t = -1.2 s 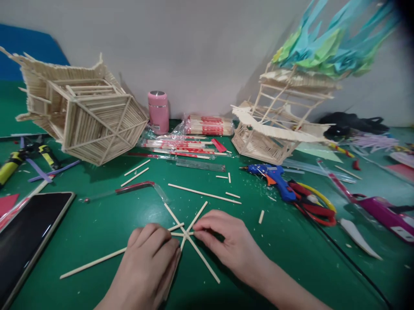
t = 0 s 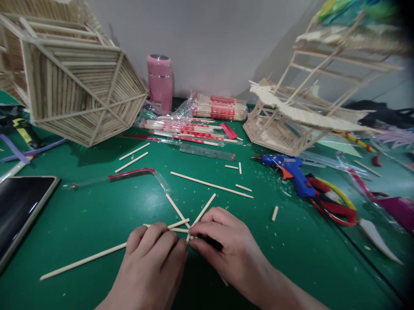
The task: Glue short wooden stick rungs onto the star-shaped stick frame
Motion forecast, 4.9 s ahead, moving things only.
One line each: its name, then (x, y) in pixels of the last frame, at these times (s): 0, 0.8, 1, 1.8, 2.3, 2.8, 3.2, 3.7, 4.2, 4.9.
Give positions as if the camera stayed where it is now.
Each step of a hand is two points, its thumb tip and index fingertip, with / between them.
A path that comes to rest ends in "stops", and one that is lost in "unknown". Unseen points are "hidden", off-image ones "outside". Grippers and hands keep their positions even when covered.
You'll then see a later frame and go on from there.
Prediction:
tiny wooden stick rung: (191, 237) hidden hidden hidden hidden hidden hidden hidden hidden (391, 101)
left hand: (181, 249)/(190, 249) (182, 251)/(191, 249) (181, 253)/(191, 249) (183, 253)/(196, 240) (191, 261)/(196, 238) (197, 282)/(202, 257) (190, 282)/(192, 266) unknown
right hand: (193, 238)/(188, 241) (194, 239)/(195, 251) (193, 239)/(198, 253) (210, 226)/(201, 230) (210, 230)/(201, 234) (228, 238)/(218, 230) (227, 243)/(217, 232) outside/(383, 104) unknown

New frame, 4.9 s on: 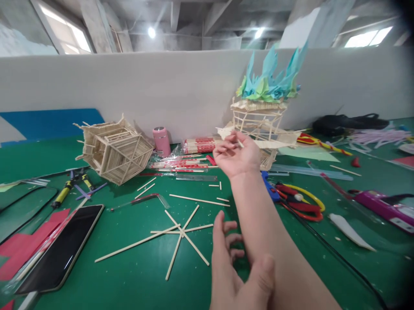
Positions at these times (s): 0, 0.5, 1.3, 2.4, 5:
tiny wooden stick rung: (239, 144) (215, 183) (183, 235) hidden hidden
left hand: (278, 252)/(225, 216) (278, 232)/(243, 208) (173, 238)/(179, 233) (173, 241)/(178, 233) unknown
right hand: (231, 133)/(233, 135) (227, 130)/(227, 130) (186, 238)/(183, 243) (183, 242)/(187, 248) (201, 172)/(201, 167)

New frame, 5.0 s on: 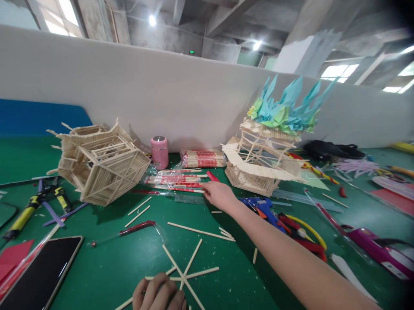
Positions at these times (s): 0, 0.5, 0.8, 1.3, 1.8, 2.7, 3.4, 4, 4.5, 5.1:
long wooden stick: (128, 302) (128, 302) (128, 302) (143, 283) outside (127, 304) (127, 295) (126, 296) (130, 307) (132, 293)

